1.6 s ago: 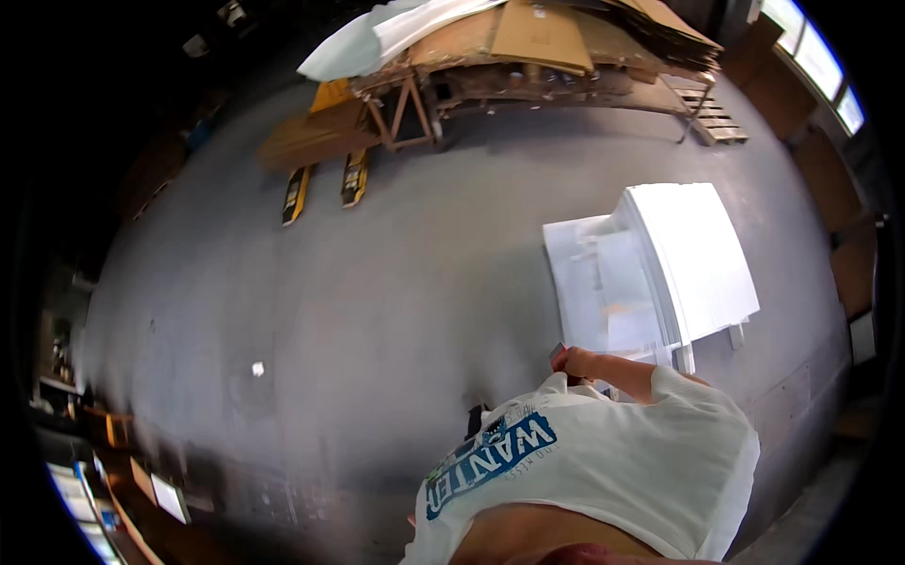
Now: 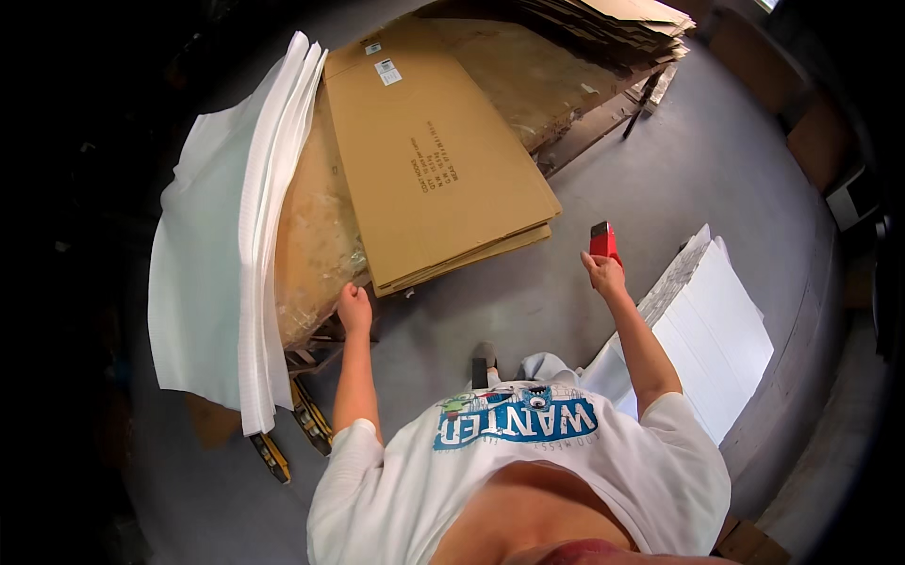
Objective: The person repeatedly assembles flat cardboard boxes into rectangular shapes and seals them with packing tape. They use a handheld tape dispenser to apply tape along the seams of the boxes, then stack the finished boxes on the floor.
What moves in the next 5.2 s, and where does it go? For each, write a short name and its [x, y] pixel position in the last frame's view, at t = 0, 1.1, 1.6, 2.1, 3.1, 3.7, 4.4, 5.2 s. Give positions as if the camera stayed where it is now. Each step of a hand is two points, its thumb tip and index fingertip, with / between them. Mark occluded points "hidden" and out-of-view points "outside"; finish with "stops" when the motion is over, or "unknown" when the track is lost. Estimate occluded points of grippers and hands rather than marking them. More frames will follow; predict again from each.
red tape dispenser: [604, 243] [590, 166] [548, 142] [514, 42] [365, 549] [404, 460] [358, 425] [318, 380]
long brown cardboard box: [427, 144] [466, 121] [453, 124] [364, 150] outside [419, 503] [421, 488] [436, 479]
left hand: [362, 287]/[353, 286] [382, 256]/[381, 277] [479, 64]/[453, 77] [332, 266]/[327, 249] outside [445, 510]/[454, 510] [441, 508]/[445, 509] [530, 529]/[547, 544]
right hand: [585, 255]/[591, 266] [580, 179]/[584, 199] [551, 189]/[527, 163] [525, 97]/[517, 79] [399, 538]/[396, 535] [424, 455]/[419, 452] [377, 419]/[370, 420] [334, 392]/[332, 371]

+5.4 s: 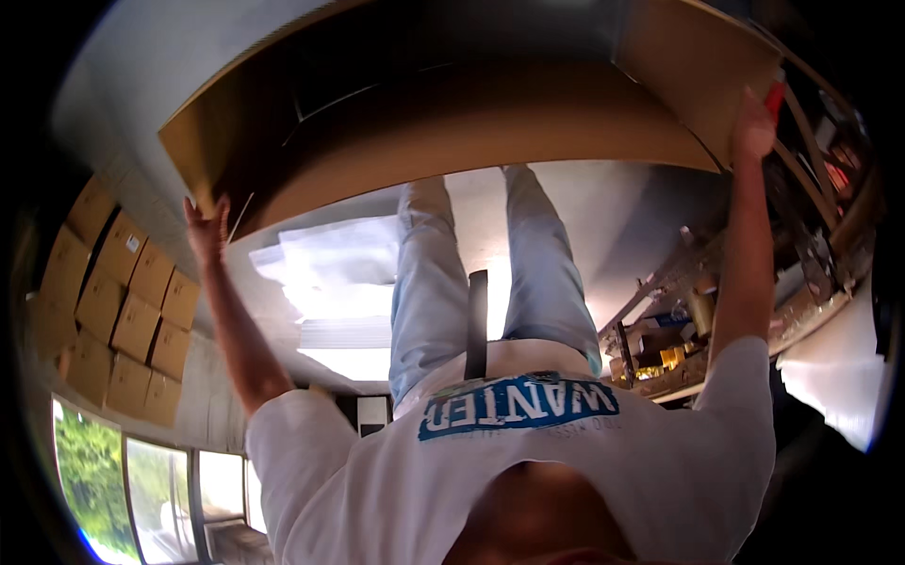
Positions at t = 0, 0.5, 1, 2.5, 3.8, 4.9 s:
red tape dispenser: [775, 97] [705, 55] [671, 50] outside [480, 168] [305, 136]
long brown cardboard box: [474, 106] [466, 110] [437, 111] [439, 64] [447, 60] [396, 47]
left hand: [223, 202]/[192, 207] [270, 153]/[236, 168] [389, 205]/[355, 152] [389, 86]/[360, 54] [387, 58]/[364, 26] [204, 179]/[205, 169]
right hand: [739, 85]/[746, 95] [653, 56]/[672, 60] [651, 81]/[643, 51] [503, 32]/[501, 15] [472, 192]/[492, 157] [343, 135]/[281, 127]

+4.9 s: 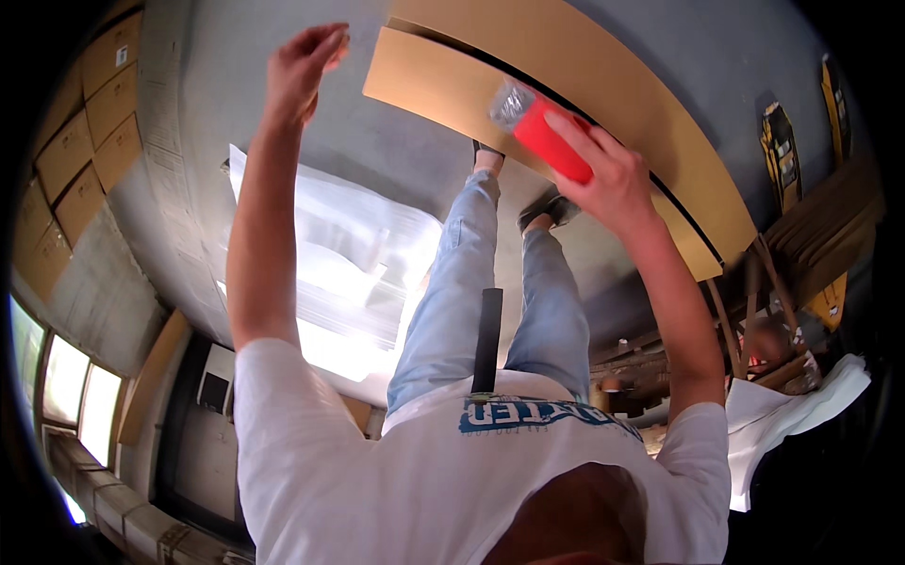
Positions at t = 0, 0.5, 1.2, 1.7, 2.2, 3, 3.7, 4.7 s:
red tape dispenser: [544, 133] [512, 71] [676, 213] [717, 267] [723, 282] [723, 281] [669, 302] [665, 277]
long brown cardboard box: [573, 106] [573, 106] [583, 138] [618, 153] [643, 171] [632, 150] [606, 132] [612, 132]
left hand: [352, 36]/[356, 26] [385, 13]/[376, 29] outside [631, 146]/[614, 90] [677, 220]/[703, 213] [689, 259]/[710, 244] [686, 244]/[705, 222] [716, 250]/[730, 250]
right hand: [563, 162]/[551, 111] [532, 104]/[515, 57] [678, 232]/[681, 202] [713, 285]/[721, 262] [720, 296]/[726, 285] [723, 284]/[732, 274] [658, 315]/[672, 304] [684, 262]/[665, 267]

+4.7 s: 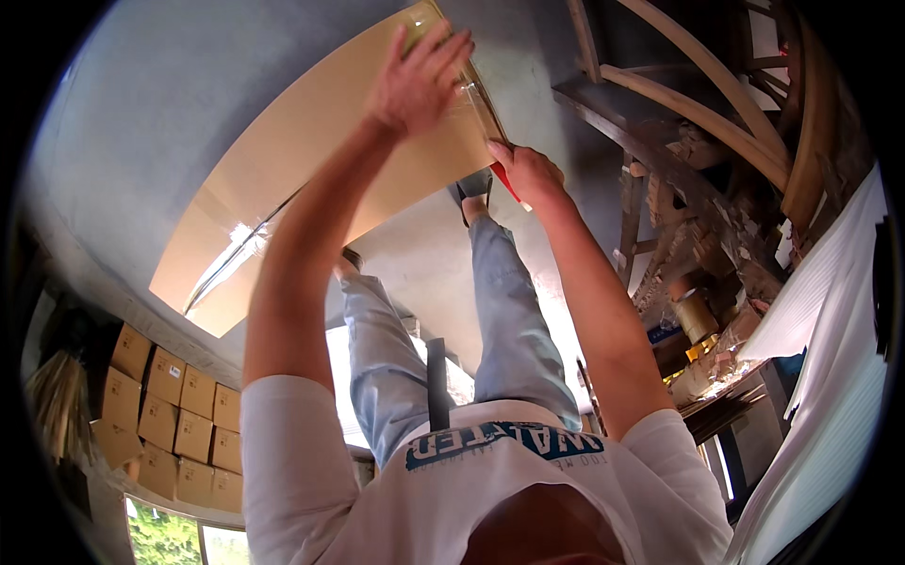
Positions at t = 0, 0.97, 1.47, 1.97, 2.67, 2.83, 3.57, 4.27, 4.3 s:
red tape dispenser: [506, 179] [519, 204] [229, 372] [111, 297] [144, 231] [144, 242] [89, 330] hidden hidden
long brown cardboard box: [325, 162] [304, 165] [304, 165] [304, 165] [256, 187] [286, 153] [213, 206] hidden hidden
left hand: [466, 91]/[480, 60] [326, 167]/[352, 161] [226, 350]/[238, 337] [246, 353]/[248, 343] [184, 311]/[191, 308] [177, 281]/[195, 266] [193, 376]/[188, 353] outside outside
right hand: [490, 144]/[506, 163] [518, 241]/[531, 175] [249, 373]/[202, 368] [119, 300]/[108, 294] [150, 246]/[144, 225] [166, 256]/[158, 236] [107, 343]/[101, 319] unknown

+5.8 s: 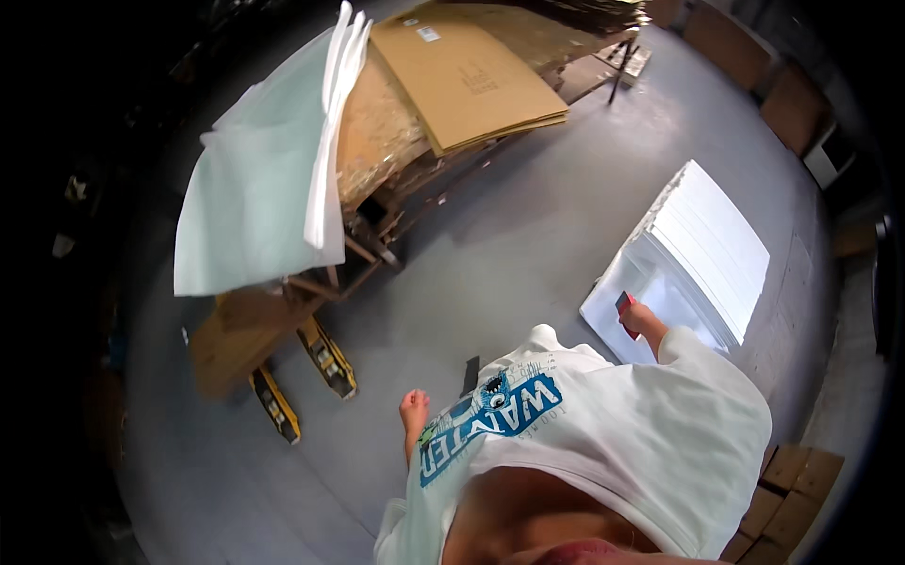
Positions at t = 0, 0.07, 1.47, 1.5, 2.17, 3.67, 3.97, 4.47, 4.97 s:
red tape dispenser: [628, 315] [633, 321] [565, 33] [559, 22] [508, 30] [480, 410] [448, 375] [437, 371] [366, 373]
long brown cardboard box: [464, 73] [464, 73] [492, 42] [488, 39] [415, 56] [513, 438] [507, 421] [510, 412] [521, 400]
left hand: [419, 392]/[422, 392] [423, 380]/[425, 380] [455, 122]/[450, 148] [454, 116]/[455, 146] [402, 22]/[392, 24] [514, 433]/[515, 434] [505, 425]/[508, 423] [520, 418]/[520, 416] [575, 402]/[586, 409]
right hand: [621, 323]/[626, 318] [623, 330]/[628, 325] [554, 48]/[553, 43] [549, 39]/[549, 34] [506, 48]/[501, 43] [503, 390]/[495, 393] [472, 356]/[458, 363] [461, 361]/[453, 366] [389, 372]/[380, 367]

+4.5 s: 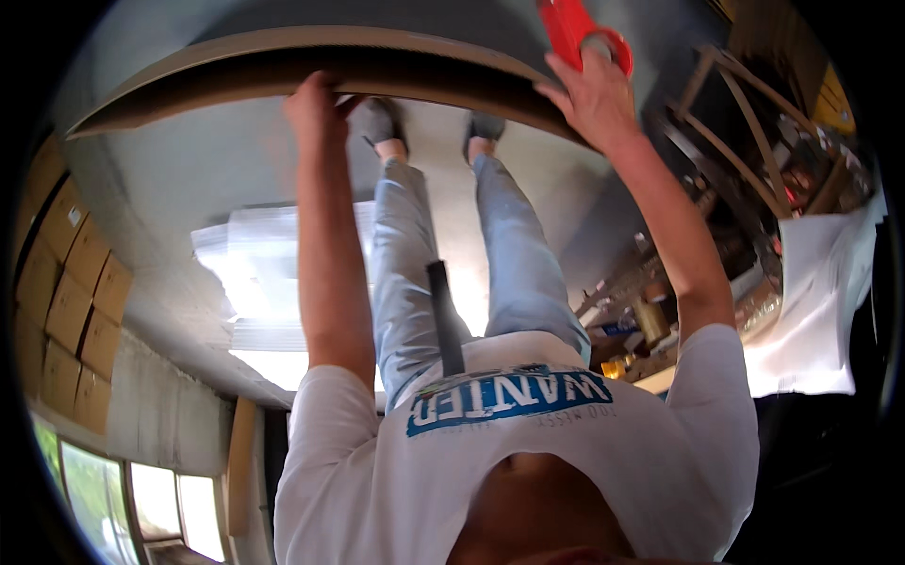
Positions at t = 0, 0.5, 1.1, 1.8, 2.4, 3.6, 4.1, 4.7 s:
red tape dispenser: [584, 38] outside [739, 19] [661, 64] [664, 72] [541, 11] [555, 5] [468, 42]
long brown cardboard box: [361, 68] [366, 104] [345, 103] [369, 79] [398, 72] [371, 63] [369, 63] [353, 68]
left hand: [329, 70]/[333, 71] [284, 190]/[260, 190] [172, 171]/[169, 176] [237, 122]/[214, 107] [298, 163]/[274, 151] [362, 87]/[318, 57] [367, 79]/[335, 46] [370, 78]/[342, 44]
right hand: [550, 84]/[556, 61] outside [683, 36]/[709, 14] [622, 59]/[635, 63] [621, 60]/[629, 55] [532, 46]/[513, 7] [538, 37]/[521, 6] [476, 79]/[464, 31]

